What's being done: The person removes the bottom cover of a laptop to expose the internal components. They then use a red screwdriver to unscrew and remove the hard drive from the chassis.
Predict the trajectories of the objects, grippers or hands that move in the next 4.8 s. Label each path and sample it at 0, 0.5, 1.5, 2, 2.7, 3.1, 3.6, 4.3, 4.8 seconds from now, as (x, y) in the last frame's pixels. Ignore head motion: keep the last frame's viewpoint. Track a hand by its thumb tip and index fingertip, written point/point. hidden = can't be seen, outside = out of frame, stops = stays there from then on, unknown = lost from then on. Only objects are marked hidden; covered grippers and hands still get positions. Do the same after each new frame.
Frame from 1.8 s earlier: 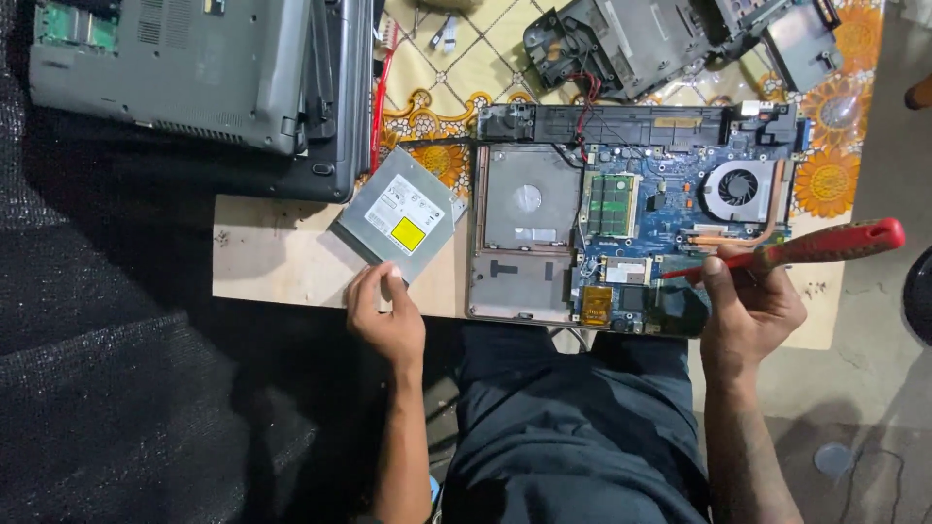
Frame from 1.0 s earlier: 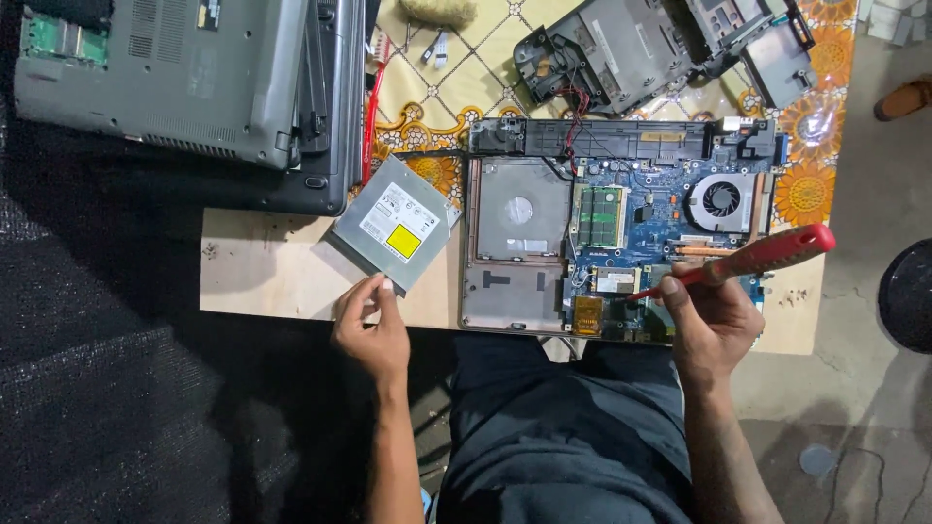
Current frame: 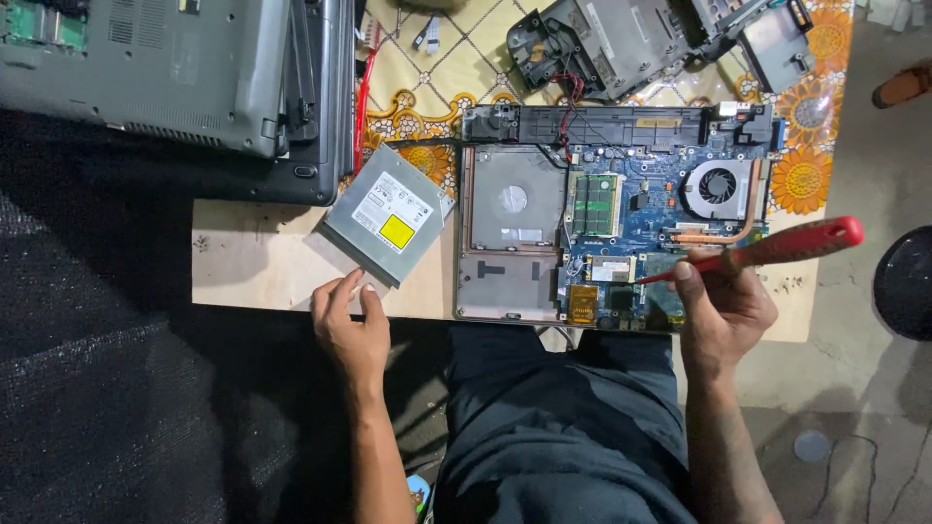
red screwdriver with tan grip: (760, 253) (751, 255) (817, 300) (797, 280) (787, 277) (796, 273) (794, 285) (802, 283) (781, 278)
left hand: (367, 290)/(364, 272) (367, 292)/(361, 273) (649, 335)/(660, 335) (687, 277)/(699, 262) (699, 270)/(701, 265) (677, 270)/(703, 247) (674, 283)/(708, 262) stops
right hand: (685, 267)/(692, 254) (680, 264)/(692, 253) (732, 268)/(751, 274) (721, 263)/(738, 268) (720, 264)/(728, 270) (718, 263)/(731, 265) (720, 268)/(734, 272) (721, 269)/(734, 273) (712, 270)/(724, 275)

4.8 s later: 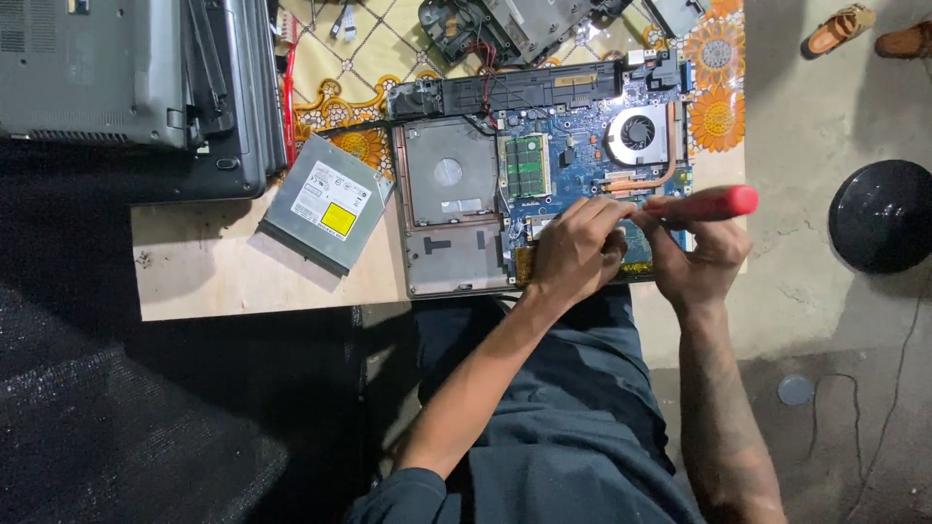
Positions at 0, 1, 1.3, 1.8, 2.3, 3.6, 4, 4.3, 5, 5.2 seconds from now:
red screwdriver with tan grip: (696, 207) (730, 227) (694, 194) (672, 213) (665, 202) (640, 210) (638, 212) (648, 215) (664, 179) (686, 192)
left hand: (613, 233)/(637, 207) (751, 243)/(766, 221) (723, 194)/(730, 177) (675, 233)/(665, 184) (598, 259)/(615, 220) (598, 252)/(621, 221) (608, 284)/(623, 223) (610, 284)/(623, 222) stops
right hand: (636, 211)/(646, 213) (659, 230)/(652, 184) (655, 234)/(641, 195) (659, 208)/(688, 186) (665, 200)/(668, 198) (690, 194)/(697, 208) (667, 223)/(687, 208) (659, 206)/(654, 193) (617, 192)/(631, 169) (622, 206)/(646, 196)

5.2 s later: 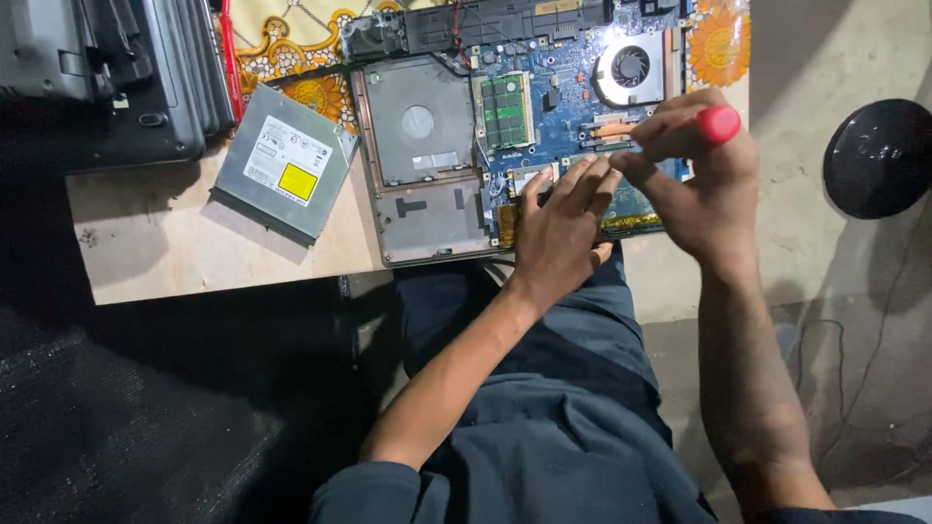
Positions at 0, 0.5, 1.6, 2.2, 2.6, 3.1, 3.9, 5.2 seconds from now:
red screwdriver with tan grip: (687, 137) (673, 135) (713, 161) (753, 154) (780, 141) (784, 120) (675, 89) (689, 56)
left hand: (609, 246)/(618, 169) (593, 247)/(617, 168) (612, 164)/(606, 170) (601, 152)/(605, 158) (606, 149)/(602, 160) (618, 155)/(605, 156) (298, 260)/(290, 261) (277, 258)/(272, 245)
right hand: (614, 157)/(642, 144) (619, 155)/(635, 145) (648, 156)/(663, 151) (681, 145)/(702, 141) (688, 144)/(713, 139) (694, 139)/(717, 133) (635, 139)/(653, 135) (646, 134)/(650, 127)

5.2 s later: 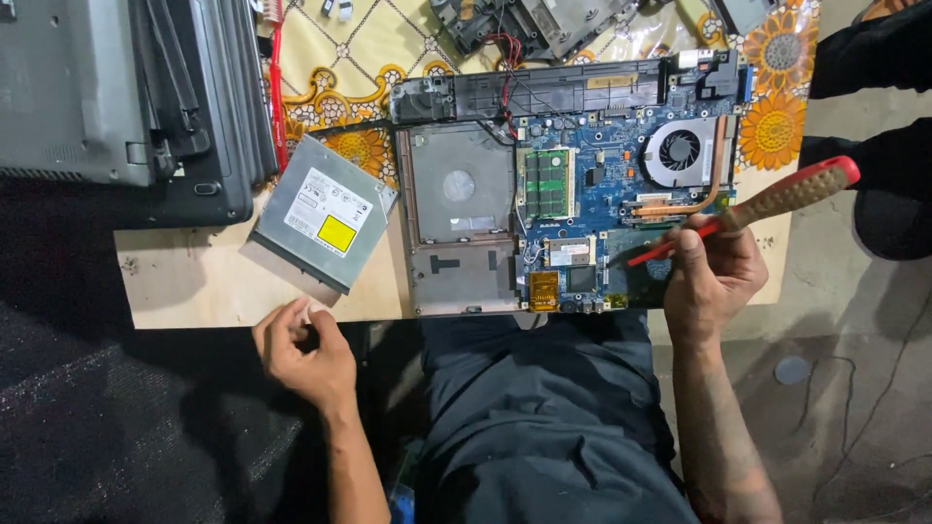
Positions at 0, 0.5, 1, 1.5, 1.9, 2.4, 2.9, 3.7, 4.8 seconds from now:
red screwdriver with tan grip: (750, 213) (859, 263) (583, 310) (604, 192) (437, 53) (402, 57) (402, 64) (368, 65) (368, 65)
long black-handled screwdriver: hidden hidden hidden hidden outside outside outside outside (806, 441)
left hand: (309, 309)/(306, 298) (536, 301)/(536, 290) (611, 354)/(582, 294) (406, 200)/(396, 167) outside outside outside (449, 71)/(470, 51) (644, 325)/(661, 310)
right hand: (689, 231)/(693, 220) (774, 267)/(781, 255) (603, 333)/(602, 315) (625, 227)/(627, 216) (474, 83)/(451, 70) (410, 85)/(397, 62) (411, 91)/(415, 84) (435, 27)/(426, 18) (923, 447)/(881, 384)

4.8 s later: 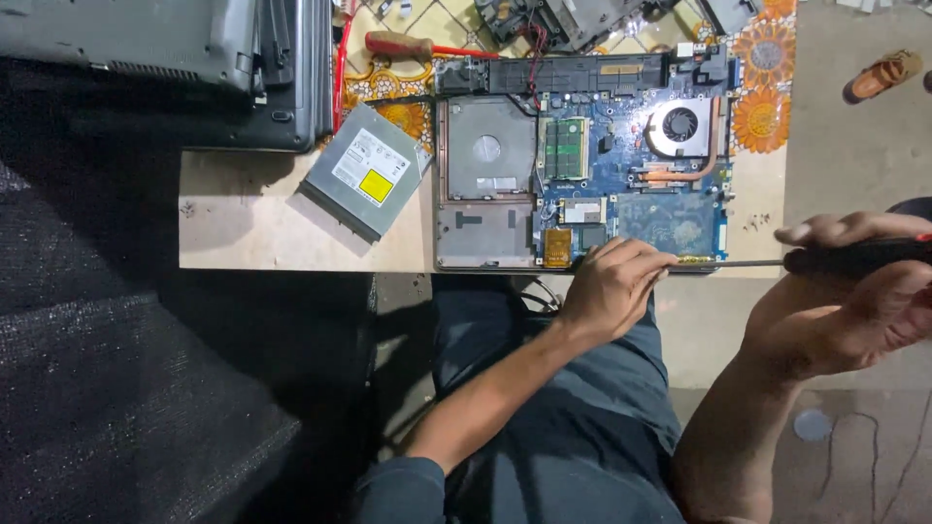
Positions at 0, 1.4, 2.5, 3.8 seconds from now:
long black-handled screwdriver: (801, 262) (786, 233) (743, 219) (734, 204)
left hand: (659, 272)/(675, 255) (664, 269)/(656, 243) stops
right hand: (905, 269)/(869, 244) (876, 249)/(898, 242) (812, 254)/(835, 243) (796, 250)/(810, 239)

